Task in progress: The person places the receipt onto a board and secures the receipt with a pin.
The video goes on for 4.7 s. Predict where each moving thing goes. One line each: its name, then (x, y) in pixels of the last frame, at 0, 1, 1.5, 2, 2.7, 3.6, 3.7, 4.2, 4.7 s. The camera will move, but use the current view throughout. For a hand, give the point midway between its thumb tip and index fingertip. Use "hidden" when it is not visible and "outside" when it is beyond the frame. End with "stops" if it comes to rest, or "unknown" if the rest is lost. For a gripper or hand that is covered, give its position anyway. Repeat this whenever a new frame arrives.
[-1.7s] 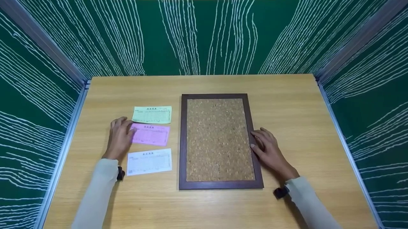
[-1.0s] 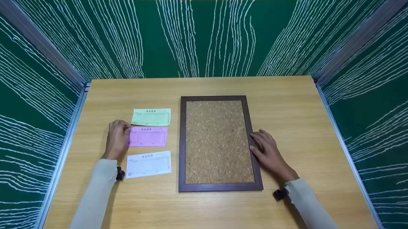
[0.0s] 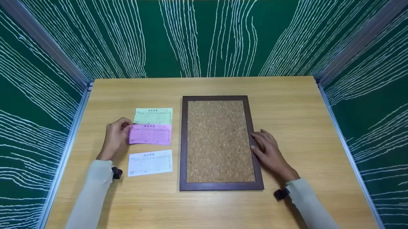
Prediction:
pink paper receipt: (150, 134) (155, 132) (158, 130) (162, 129) (167, 129) (176, 128) (177, 128) (180, 128) (184, 128)
left hand: (140, 124) (143, 122) (146, 121) (150, 120) (155, 120) (164, 118) (165, 118) (169, 118) (173, 118)
right hand: (259, 139) (259, 139) (259, 139) (259, 139) (259, 138) (246, 136) (245, 135) (240, 134) (235, 134)

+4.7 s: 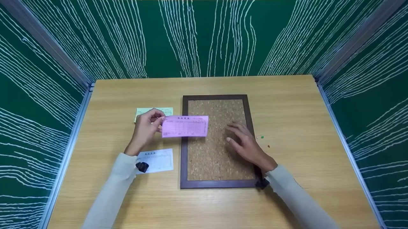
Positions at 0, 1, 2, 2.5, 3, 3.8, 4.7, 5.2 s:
pink paper receipt: (185, 127) (194, 127) (199, 127) (202, 126) (206, 126) (212, 123) (215, 121) (215, 119)
left hand: (173, 117) (182, 117) (187, 117) (190, 116) (195, 116) (200, 114) (204, 112) (205, 111)
right hand: (234, 132) (226, 131) (228, 132) (230, 132) (234, 133) (239, 130) (241, 127) (241, 126)

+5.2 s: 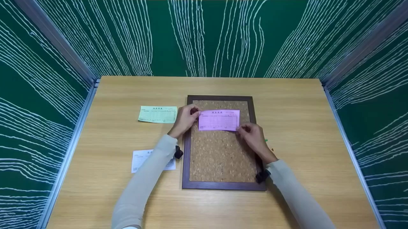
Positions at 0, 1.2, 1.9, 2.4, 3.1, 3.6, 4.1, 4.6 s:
right hand: (246, 128) (248, 126) (248, 126) (248, 126) (249, 125) (254, 124) (256, 125) (261, 124)

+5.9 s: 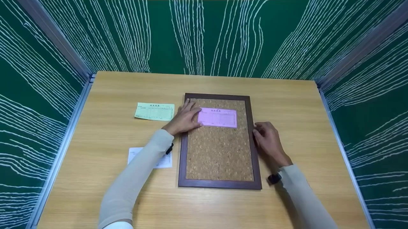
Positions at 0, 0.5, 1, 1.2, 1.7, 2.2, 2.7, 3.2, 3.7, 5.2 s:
right hand: (262, 126) (265, 128) (267, 131) (269, 131) (271, 132) (272, 133) (273, 135) (272, 138) (273, 139) (273, 136)

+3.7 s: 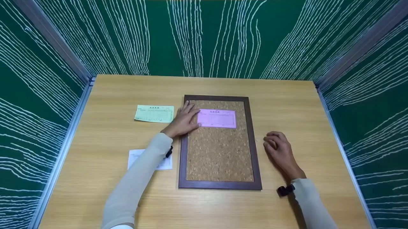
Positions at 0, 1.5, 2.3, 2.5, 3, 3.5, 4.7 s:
green push pin: hidden (264, 137) (264, 139) (264, 139) (263, 139) (262, 135) (257, 129)
right hand: (272, 140) (272, 136) (272, 138) (272, 138) (272, 137) (270, 134) (265, 130)

